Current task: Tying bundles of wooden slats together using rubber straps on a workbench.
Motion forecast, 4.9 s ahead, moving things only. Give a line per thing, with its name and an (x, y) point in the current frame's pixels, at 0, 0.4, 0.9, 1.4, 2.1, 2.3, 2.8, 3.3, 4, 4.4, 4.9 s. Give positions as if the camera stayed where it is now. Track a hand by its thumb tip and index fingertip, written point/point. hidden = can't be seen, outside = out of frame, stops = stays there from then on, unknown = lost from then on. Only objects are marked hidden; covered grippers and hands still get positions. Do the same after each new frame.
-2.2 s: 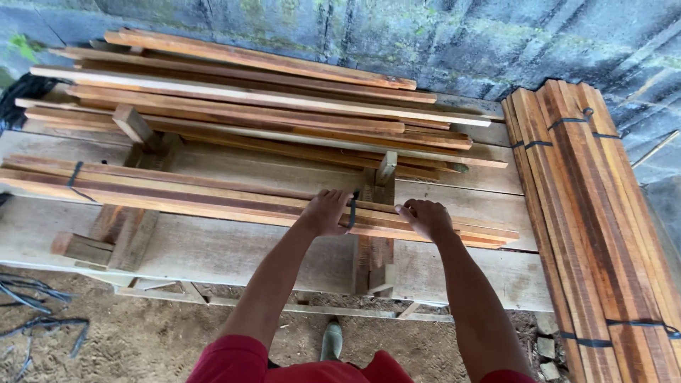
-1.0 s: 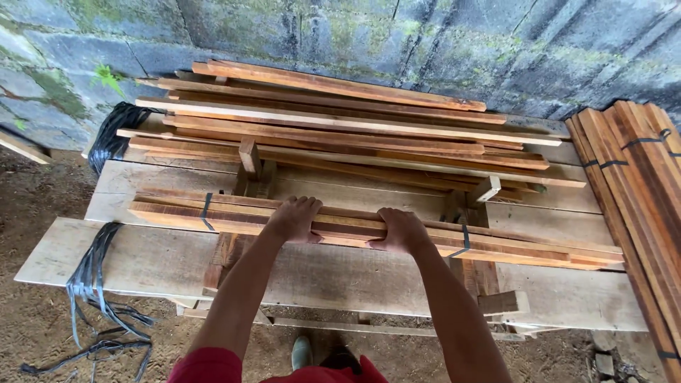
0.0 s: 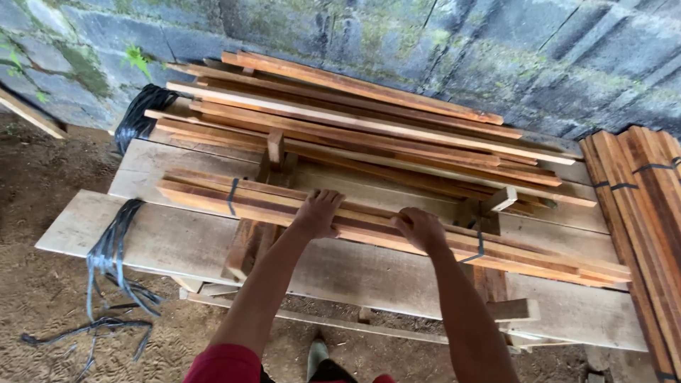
strapped bundle of wooden slats: (379, 228) (379, 231) (368, 228) (351, 234) (358, 223) (360, 227) (358, 223) (366, 222) (380, 226) (389, 225) (393, 213)
left hand: (335, 235)/(341, 199) (272, 222)/(288, 189) (213, 215)/(211, 179) (172, 158)/(183, 151) (177, 171)/(193, 168) (181, 177)/(196, 173) (178, 174)/(193, 170) (189, 174)/(189, 166) (347, 229)/(338, 195) (373, 221)/(358, 199) (370, 203)/(361, 181)
right hand: (394, 223)/(399, 217) (324, 220)/(341, 204) (267, 227)/(287, 195) (220, 222)/(248, 189) (179, 202)/(209, 171) (174, 202)/(207, 172) (181, 201)/(213, 174) (232, 214)/(230, 174) (385, 246)/(400, 207) (426, 240)/(448, 217) (430, 216)/(444, 200)

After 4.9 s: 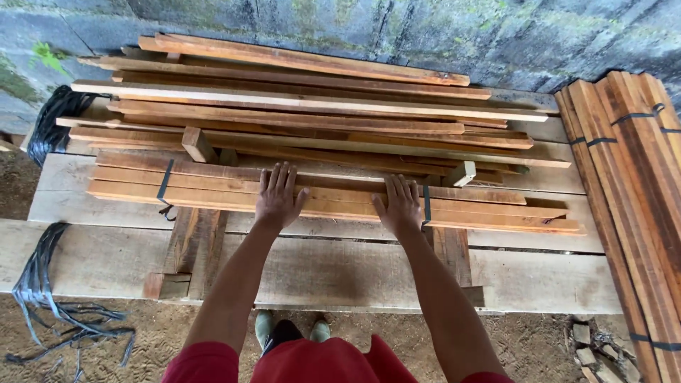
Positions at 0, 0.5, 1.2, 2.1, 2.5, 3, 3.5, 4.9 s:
left hand: (306, 191)/(294, 169) (301, 189)/(295, 168) (320, 187)/(325, 170) (235, 210)/(238, 161) (241, 214)/(236, 158) (245, 215)/(236, 159) (247, 219)/(239, 160) (264, 201)/(290, 176)
right hand: (372, 197)/(387, 178) (373, 194)/(386, 176) (332, 194)/(333, 171) (390, 220)/(395, 173) (387, 224)/(391, 177) (386, 223)/(390, 177) (390, 220)/(396, 184) (400, 217)/(395, 183)

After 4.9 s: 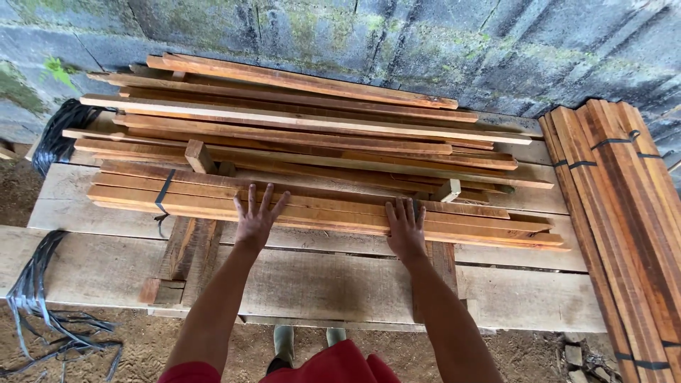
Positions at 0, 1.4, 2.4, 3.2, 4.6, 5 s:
left hand: (261, 217)/(287, 194) (281, 212)/(289, 182) (264, 216)/(266, 183) (265, 211)/(270, 179) (299, 218)/(302, 185) (269, 217)/(274, 183)
right hand: (393, 236)/(388, 203) (392, 222)/(391, 194) (373, 225)/(381, 194) (370, 223)/(381, 195) (357, 223)/(365, 192) (375, 225)/(379, 193)

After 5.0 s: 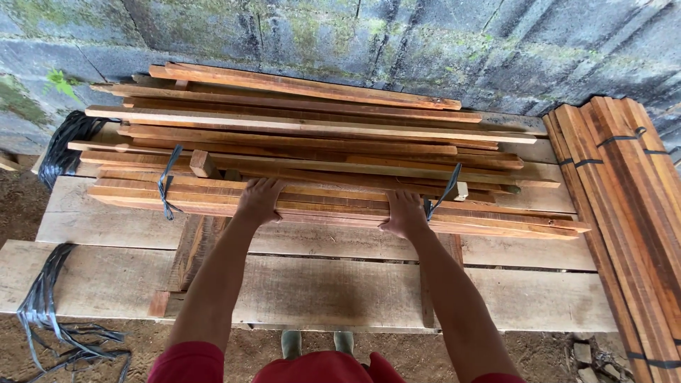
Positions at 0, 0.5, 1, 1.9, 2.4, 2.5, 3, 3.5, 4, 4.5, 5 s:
strapped bundle of wooden slats: (332, 206) (332, 229) (332, 226) (332, 216) (333, 215) (331, 215) (331, 214) (328, 214) (334, 216) stops
left hand: (277, 222)/(282, 187) (273, 242)/(279, 212) (272, 240)/(291, 195) (293, 232)/(284, 195) (324, 237)/(330, 197) (308, 239)/(311, 191) (313, 239)/(314, 193) (315, 235)/(317, 192) (305, 244)/(313, 211) (235, 221)/(236, 226) (241, 220)/(234, 228)
right hand: (384, 228)/(387, 195) (386, 249)/(389, 223) (386, 249)/(387, 218) (363, 242)/(383, 201) (353, 250)/(354, 201) (352, 248)/(363, 196) (352, 240)/(357, 198) (348, 240)/(354, 191) (377, 250)/(377, 213) (436, 233)/(424, 240) (437, 229)/(439, 240)

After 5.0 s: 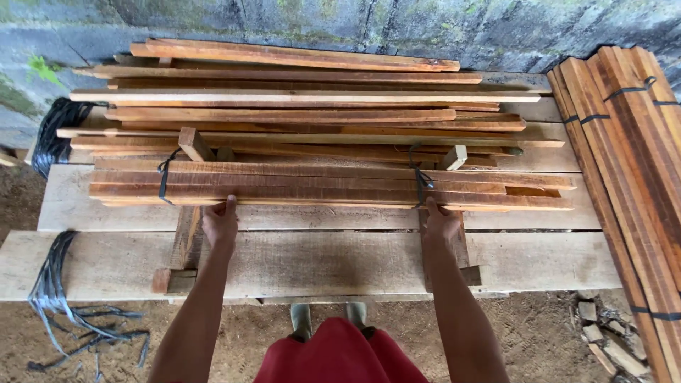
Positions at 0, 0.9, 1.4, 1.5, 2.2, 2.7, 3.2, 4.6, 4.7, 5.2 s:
left hand: (234, 197)/(229, 206) (435, 212)/(458, 187) (455, 198)/(472, 184) (455, 197)/(473, 183) (409, 214)/(431, 199) (309, 211)/(319, 170) (296, 209)/(296, 163) (173, 214)/(171, 168) (169, 213)/(170, 163) (173, 210)/(169, 161)
right hand: (432, 196)/(434, 207) (477, 216)/(467, 169) (476, 214)/(464, 179) (475, 213)/(464, 179) (426, 207)/(437, 173) (347, 212)/(345, 165) (339, 210)/(334, 166) (222, 207)/(231, 158) (215, 206)/(219, 156) (219, 208)/(218, 161)

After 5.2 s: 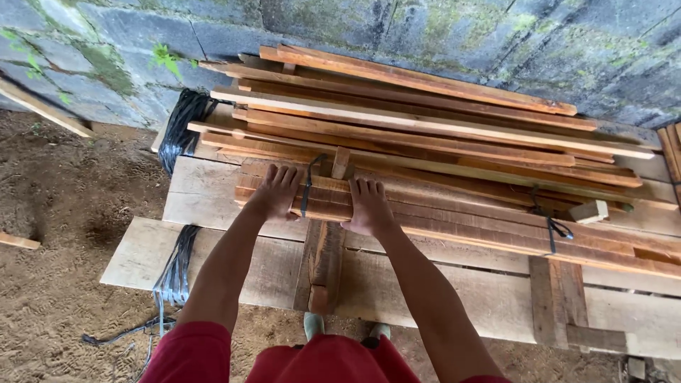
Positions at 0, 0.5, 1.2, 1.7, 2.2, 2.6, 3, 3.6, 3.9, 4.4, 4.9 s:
strapped bundle of wooden slats: (452, 218) (454, 222) (448, 225) (455, 219) (451, 223) (453, 223) (464, 221) (567, 230) (614, 270) outside outside
left hand: (291, 216)/(301, 170) (296, 215)/(299, 167) (412, 239)/(391, 198) (433, 235)/(422, 206) (406, 234)/(391, 234) (401, 216)/(392, 227) (416, 214)/(400, 218) (477, 202)/(446, 187) (535, 219)/(498, 200) (669, 255)/(621, 231) outside
right hand: (344, 225)/(350, 178) (343, 226)/(350, 179) (453, 233)/(457, 206) (484, 227)/(494, 206) (485, 218)/(492, 221) (489, 211)/(513, 229) (509, 217)/(525, 233) (630, 248)/(638, 241) (678, 302)/outside outside outside

